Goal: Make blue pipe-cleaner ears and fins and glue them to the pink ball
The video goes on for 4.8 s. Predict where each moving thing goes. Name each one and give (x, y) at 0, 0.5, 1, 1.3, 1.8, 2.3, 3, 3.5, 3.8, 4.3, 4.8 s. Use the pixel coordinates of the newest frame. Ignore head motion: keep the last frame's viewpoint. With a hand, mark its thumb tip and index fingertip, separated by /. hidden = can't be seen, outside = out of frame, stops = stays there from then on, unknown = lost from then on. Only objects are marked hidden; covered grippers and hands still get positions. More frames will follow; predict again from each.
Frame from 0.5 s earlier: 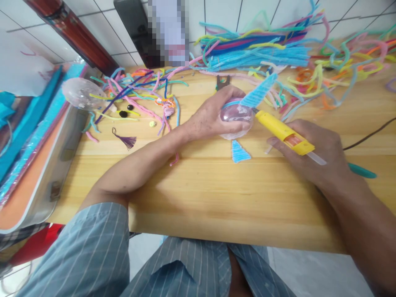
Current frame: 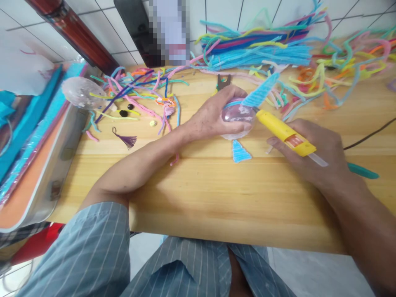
yellow hot glue gun: (286, 134) (284, 134) (282, 134) (282, 134) (286, 136) (283, 137) (285, 139) (285, 140) (288, 140) (307, 140) (293, 139)
blue pipe-cleaner fin: (261, 91) (263, 92) (263, 93) (264, 94) (267, 97) (269, 98) (272, 100) stops
left hand: (249, 130)/(246, 101) (249, 131)/(247, 100) (250, 130)/(248, 100) (250, 131)/(248, 101) (253, 135)/(251, 105) (252, 135)/(251, 105) (255, 145)/(254, 107) (256, 140)/(254, 107) (257, 143)/(255, 106) (253, 143)/(258, 97) (250, 136)/(255, 105)
right hand: (269, 136)/(278, 138) (272, 135)/(275, 137) (266, 137)/(273, 138) (267, 137)/(274, 139) (268, 139)/(274, 139) (271, 140)/(272, 138) (277, 142)/(273, 138) (279, 144)/(274, 139) (279, 143)/(278, 144) (281, 137)/(290, 143) (276, 142)/(277, 138)

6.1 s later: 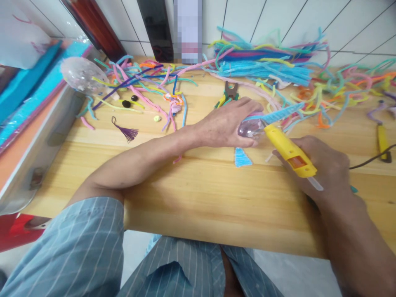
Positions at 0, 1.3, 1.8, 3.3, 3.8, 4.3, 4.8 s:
blue pipe-cleaner fin: (282, 113) (281, 112) (281, 111) (282, 113) (282, 113) (276, 105) (277, 106)
left hand: (258, 147)/(264, 119) (254, 142)/(262, 118) (254, 141)/(262, 118) (253, 143)/(263, 118) (251, 142)/(261, 118) (249, 137)/(257, 112) (250, 139)/(258, 113)
right hand: (284, 153)/(278, 147) (283, 153)/(279, 147) (282, 152)/(279, 147) (284, 152)/(283, 154) (281, 151)/(278, 147) (286, 151)/(284, 150) (283, 147)/(281, 148)

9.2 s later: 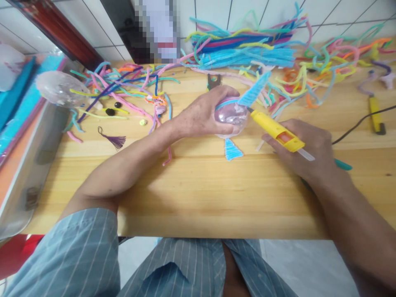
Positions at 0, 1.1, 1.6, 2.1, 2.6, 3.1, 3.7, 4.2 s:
yellow hot glue gun: (277, 131) (277, 131) (276, 131) (271, 134) (348, 112) (312, 86) (323, 97) (304, 109)
blue pipe-cleaner fin: (254, 90) (254, 90) (254, 89) (261, 102) (260, 107) (260, 105) (264, 107) (261, 113)
right hand: (265, 138)/(270, 135) (265, 137)/(270, 134) (262, 138)/(267, 135) (258, 137)/(262, 138) (291, 120)/(298, 113) (265, 107)/(277, 102) (277, 109)/(289, 106) (264, 121)/(276, 112)

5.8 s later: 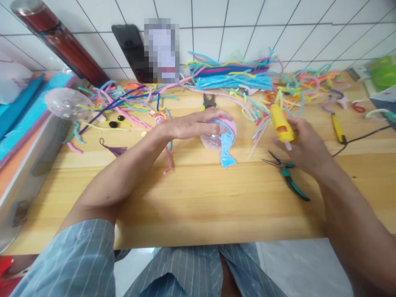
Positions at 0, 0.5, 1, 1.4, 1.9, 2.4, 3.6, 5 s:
pink and clear plastic ball: (218, 130) (216, 128) (216, 127) (226, 129) (230, 131) (233, 133) (234, 136) (230, 134)
yellow hot glue gun: (281, 123) (328, 128) (334, 137) stops
blue pipe-cleaner fin: (226, 144) (228, 132) (230, 128) (242, 119) (247, 118) (240, 124) (246, 148) (250, 146)
left hand: (221, 133)/(233, 125) (220, 124)/(225, 118) (222, 135)/(224, 115) (231, 118)/(230, 118) (233, 114)/(231, 117) (233, 137)/(232, 115) (234, 135)/(240, 126) (244, 130)/(236, 126)
right hand: (271, 141)/(278, 124) (311, 145)/(314, 137) (306, 147)/(320, 136) (241, 133)/(247, 123) (246, 136)/(249, 128) (255, 140)/(252, 133) (249, 136)/(243, 133) (237, 142)/(235, 137)

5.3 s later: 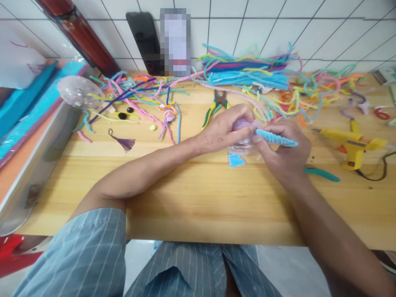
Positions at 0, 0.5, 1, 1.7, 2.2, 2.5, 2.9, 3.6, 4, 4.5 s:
pink and clear plastic ball: (242, 133) (244, 134) (241, 129) (242, 135) (240, 116) (236, 112) (246, 129) (261, 125) (270, 121) (280, 126)
blue pipe-cleaner fin: (275, 139) (283, 130) (267, 153) (251, 152) (251, 152) (251, 152) (251, 152) (251, 152) (251, 152) hidden
left hand: (257, 130)/(250, 127) (260, 129)/(250, 125) (251, 117)/(244, 118) (255, 127)/(246, 124) (246, 103)/(242, 101) (228, 72)/(239, 103) (248, 106)/(245, 118) (253, 90)/(252, 112) (272, 127)/(260, 109) (283, 128)/(272, 104)
right hand: (253, 134)/(257, 136) (260, 128)/(266, 140) (263, 154)/(258, 152) (255, 136)/(256, 135) (278, 122)/(271, 117) (267, 133)/(267, 118) (246, 143)/(258, 117) (274, 128)/(263, 121) (290, 122)/(263, 112) (299, 142)/(280, 111)

